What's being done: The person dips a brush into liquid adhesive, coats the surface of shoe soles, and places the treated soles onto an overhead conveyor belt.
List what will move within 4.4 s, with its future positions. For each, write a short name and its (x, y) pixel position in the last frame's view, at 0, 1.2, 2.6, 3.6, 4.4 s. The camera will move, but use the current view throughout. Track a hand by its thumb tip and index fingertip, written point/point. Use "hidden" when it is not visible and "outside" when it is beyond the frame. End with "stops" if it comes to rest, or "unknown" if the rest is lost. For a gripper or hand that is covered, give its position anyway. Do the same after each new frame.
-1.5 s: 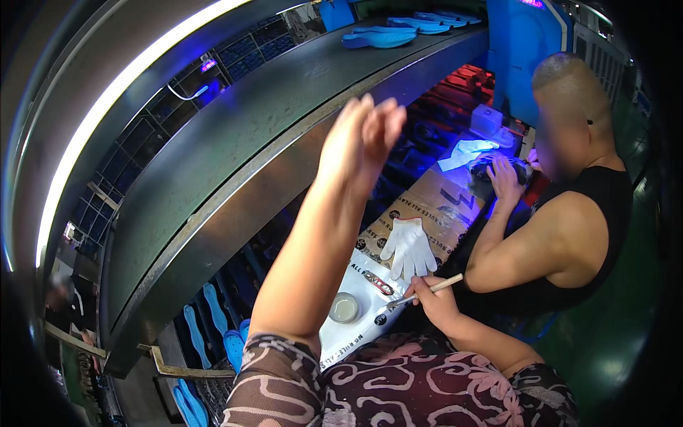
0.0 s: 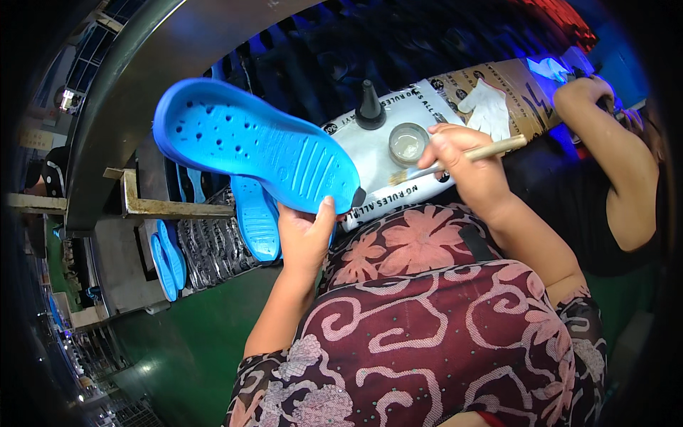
wooden-handled glue brush: (459, 159) (440, 189) (504, 174) (477, 165) (427, 136)
blue shoe sole: (256, 147) (253, 120) (441, 72) hidden hidden
blue shoe sole: (256, 217) (256, 217) (256, 217) (256, 217) (281, 174)
left hand: (330, 198)/(308, 176) (358, 190)/(338, 169) (433, 198)/(418, 134) (238, 226)/(211, 210) (305, 226)/(296, 205)
right hand: (431, 143)/(427, 165) (407, 182)/(415, 186) (484, 157)/(478, 172) (465, 151)/(455, 165) (414, 133)/(417, 139)

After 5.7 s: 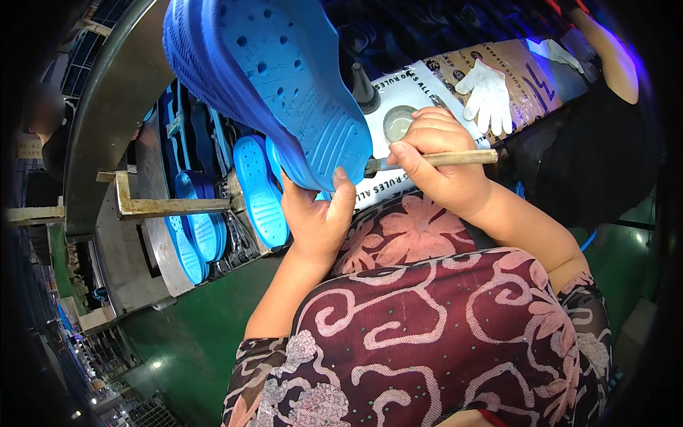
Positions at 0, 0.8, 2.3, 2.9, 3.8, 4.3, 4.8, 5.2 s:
wooden-handled glue brush: (435, 159) (428, 166) (502, 148) (515, 149) (470, 148) (468, 152) (462, 166) (458, 167)
blue shoe sole: (280, 91) (267, 103) (500, 15) hidden hidden hidden hidden hidden
blue shoe sole: hidden hidden hidden hidden (294, 188) (272, 127) (274, 109) (277, 107)
left hand: (343, 173)/(308, 145) (343, 177)/(310, 152) (394, 179)/(388, 113) outside (288, 209)/(292, 201) (340, 174)/(309, 146) (352, 171)/(323, 143) (354, 175)/(326, 145)
right hand: (393, 152)/(406, 159) (386, 160)/(399, 163) (487, 128)/(475, 146) (506, 129)/(491, 144) (451, 132)/(440, 148) (436, 134)/(435, 154) (423, 157)/(435, 164) (420, 158)/(432, 162)

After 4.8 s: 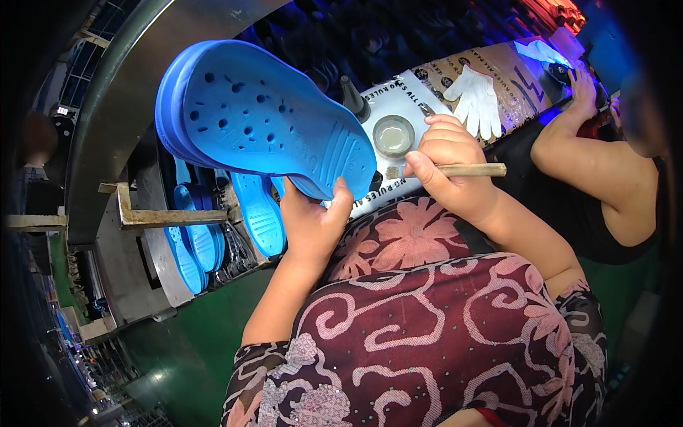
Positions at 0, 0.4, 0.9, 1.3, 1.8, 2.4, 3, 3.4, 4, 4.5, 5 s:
wooden-handled glue brush: (446, 171) (442, 172) (432, 180) (433, 176) (482, 153) (503, 151) (464, 149) (467, 147) (463, 135) (434, 175) (430, 179)
blue shoe sole: (267, 123) (269, 121) (259, 136) (252, 169) (233, 98) hidden hidden hidden hidden hidden hidden
blue shoe sole: (259, 213) (259, 213) (259, 213) (259, 213) (259, 213) (259, 213) (259, 213) (259, 213) (243, 162) (265, 134) (268, 125)
left hand: (342, 181)/(314, 154) (344, 184)/(316, 156) (347, 182)/(321, 157) (352, 188)/(336, 163) (311, 158)/(269, 118) unknown
right hand: (408, 164)/(420, 171) (404, 165)/(417, 169) (397, 173)/(409, 175) (399, 167)/(409, 174) (449, 132)/(449, 151) (489, 133)/(481, 150) (446, 136)/(436, 153) (449, 130)/(442, 151) (447, 113)/(438, 134) (396, 168)/(404, 181) (392, 170)/(403, 177)

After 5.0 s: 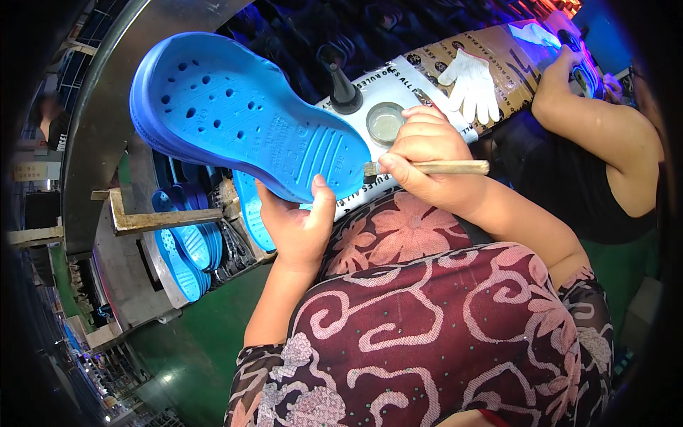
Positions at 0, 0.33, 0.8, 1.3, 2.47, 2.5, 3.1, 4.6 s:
wooden-handled glue brush: (427, 168) (433, 166) (430, 172) (428, 169) (512, 141) (511, 141) (464, 129) (434, 119)
blue shoe sole: (251, 120) (253, 118) (244, 116) (235, 119) hidden hidden hidden hidden
blue shoe sole: hidden hidden hidden hidden hidden hidden (288, 191) (238, 133)
right hand: (386, 160)/(398, 166) (394, 159)/(407, 163) (391, 163)/(404, 168) (403, 154)/(413, 163) (504, 120)/(489, 134) (503, 121)/(488, 134) (448, 117)/(438, 130) (409, 101)/(398, 122)

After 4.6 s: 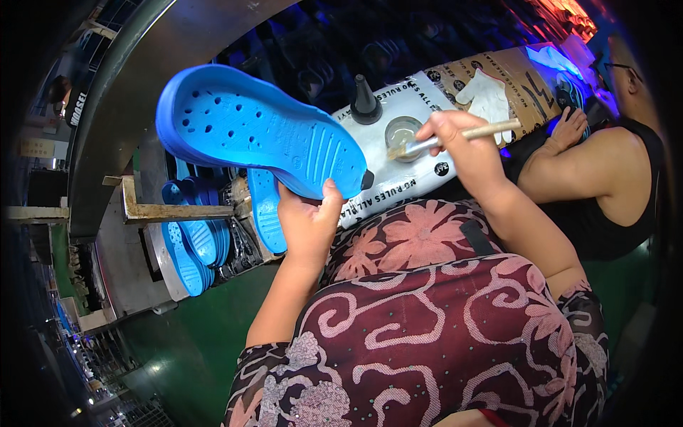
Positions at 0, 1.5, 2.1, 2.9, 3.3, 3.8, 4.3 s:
wooden-handled glue brush: (454, 138) (433, 175) (431, 177) (496, 154) (501, 156) (458, 155) (471, 148)
blue shoe sole: (261, 133) (253, 144) (261, 166) hidden hidden hidden hidden
blue shoe sole: (268, 211) (268, 211) hidden hidden hidden (266, 201) (242, 187)
left hand: (328, 181)/(306, 164) (352, 185)/(328, 159) (353, 183)/(338, 158) unknown
right hand: (432, 119)/(419, 137) (392, 170)/(405, 175) (392, 167)/(408, 173) (476, 137)/(473, 155) (488, 140)/(483, 154) (441, 144)/(438, 160) (451, 134)/(446, 153)

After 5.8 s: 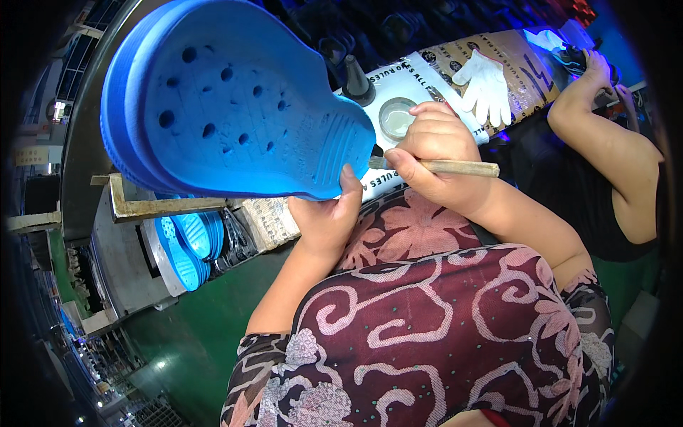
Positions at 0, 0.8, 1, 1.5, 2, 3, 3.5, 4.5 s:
wooden-handled glue brush: (435, 167) (474, 140) (485, 141) (511, 144) (478, 141) (450, 132) (436, 138) (459, 136)
blue shoe sole: (240, 107) (204, 105) (337, 31) hidden hidden hidden hidden hidden
stack of blue shoe soles: (201, 233) (201, 233) (201, 233) (201, 233) (201, 233) (214, 266) (281, 195) (298, 181)
stack of blue shoe soles: (180, 252) (180, 252) (180, 252) (180, 252) (180, 252) (180, 252) (180, 252) (215, 252)
left hand: (350, 165)/(342, 154) (326, 152)/(312, 130) (353, 184)/(337, 114) unknown
right hand: (389, 158)/(405, 162) (435, 123)/(442, 142) (458, 122)/(461, 141) (497, 124)/(490, 142) (462, 130)/(454, 146) (434, 114)/(434, 137) (411, 123)/(412, 145) (442, 117)/(442, 140)

